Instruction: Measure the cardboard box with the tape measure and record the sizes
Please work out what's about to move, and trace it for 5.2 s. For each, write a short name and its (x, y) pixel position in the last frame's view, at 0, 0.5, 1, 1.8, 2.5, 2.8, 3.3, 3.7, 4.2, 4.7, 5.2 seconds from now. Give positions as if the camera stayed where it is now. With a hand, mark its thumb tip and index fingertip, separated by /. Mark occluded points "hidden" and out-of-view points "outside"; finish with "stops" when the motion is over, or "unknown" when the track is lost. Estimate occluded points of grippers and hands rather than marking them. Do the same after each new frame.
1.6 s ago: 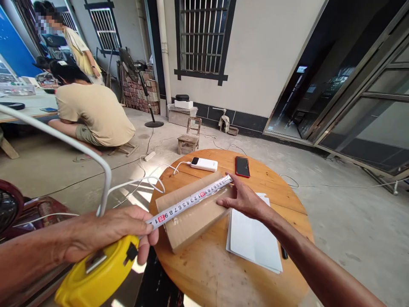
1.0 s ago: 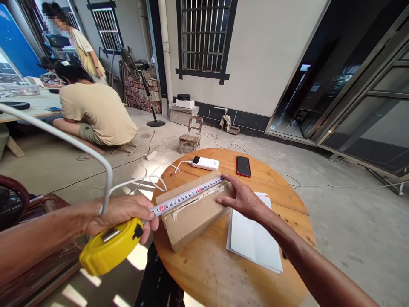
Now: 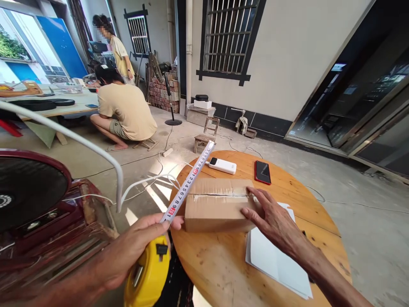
yellow tape measure: (148, 271) (141, 269) (153, 282) outside outside outside (169, 300) (179, 287) (179, 291) (177, 295) (181, 299)
brown cardboard box: (221, 205) (218, 202) (217, 198) (215, 200) (217, 198) (212, 194) (214, 196) (215, 196) (215, 196) (211, 190) (212, 180)
left hand: (173, 220)/(179, 224) (170, 224)/(176, 227) (178, 244)/(183, 242) (170, 254)/(178, 255) (166, 250)/(173, 252) (163, 250)/(172, 254) (189, 248)/(197, 249) (201, 242)/(206, 243) (198, 243)/(204, 244) (196, 249)/(202, 252) (202, 262)/(203, 262)
right hand: (247, 207)/(246, 189) (238, 220)/(239, 184) (227, 216)/(228, 183) (226, 219)/(228, 188) (226, 216)/(231, 184) (225, 229)/(225, 194) (230, 243)/(221, 217) (234, 243)/(223, 220) (233, 243)/(223, 218) (226, 233)/(218, 210) (224, 217)/(218, 196)

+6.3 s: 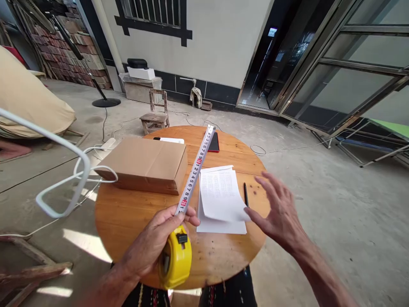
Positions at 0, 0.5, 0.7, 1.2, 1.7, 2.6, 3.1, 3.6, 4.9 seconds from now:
yellow tape measure: (176, 258) (180, 237) (178, 234) (177, 234) (178, 232) (190, 237) (204, 228) (201, 228) (205, 230)
black pen: (246, 196) (246, 196) (246, 196) (247, 202) (286, 205) (244, 211) (243, 213) (262, 200) (247, 203)
left hand: (187, 212)/(194, 214) (193, 205)/(198, 208) (193, 205)/(198, 207) (193, 205)/(199, 210) (195, 205)/(200, 211) (209, 203)/(212, 209) (221, 200)/(223, 206) (216, 206)/(221, 209) (218, 207)/(224, 209)
right hand: (248, 208)/(251, 183) (211, 236)/(208, 219) (208, 238)/(207, 219) (257, 202)/(246, 200) (276, 199)/(265, 198) (247, 204)/(234, 208) (244, 207)/(232, 211) (253, 198)/(247, 201) (234, 200)/(231, 202)

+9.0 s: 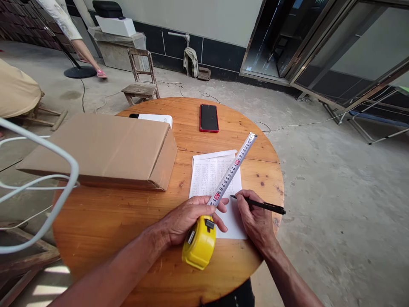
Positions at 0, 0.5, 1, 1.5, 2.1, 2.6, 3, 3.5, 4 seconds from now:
black pen: (258, 204) (261, 204) (260, 203) (265, 204) (261, 203) (262, 204) (256, 204) (249, 205) (251, 203)
left hand: (216, 209)/(223, 212) (217, 210)/(224, 213) (218, 209)/(224, 212) (220, 208)/(224, 212) (218, 208)/(225, 212) (218, 208)/(224, 212) (218, 209)/(225, 212) (218, 211)/(224, 212) (208, 206)/(214, 206)

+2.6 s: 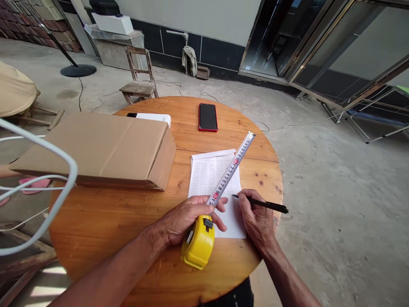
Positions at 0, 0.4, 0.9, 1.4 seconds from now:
black pen: (260, 203) (255, 203) (248, 204) (249, 202)
left hand: (217, 208)/(223, 211) (217, 208)/(224, 211) (216, 211)/(222, 212) (207, 205)/(212, 205)

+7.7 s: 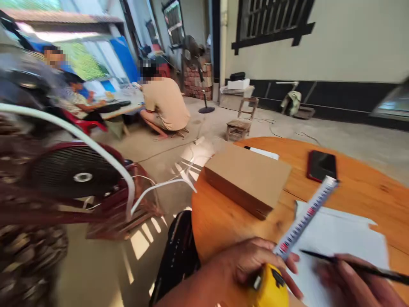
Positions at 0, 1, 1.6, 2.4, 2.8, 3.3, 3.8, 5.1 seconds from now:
yellow tape measure: hidden (267, 298) (269, 299) (270, 299) (269, 299) (268, 298) (268, 297) (202, 197)
brown cardboard box: (247, 178) (247, 178) (247, 178) (247, 178) (247, 178) (247, 178) (247, 178) (236, 172)
black pen: hidden hidden outside outside (356, 283) (348, 282) (378, 303) hidden

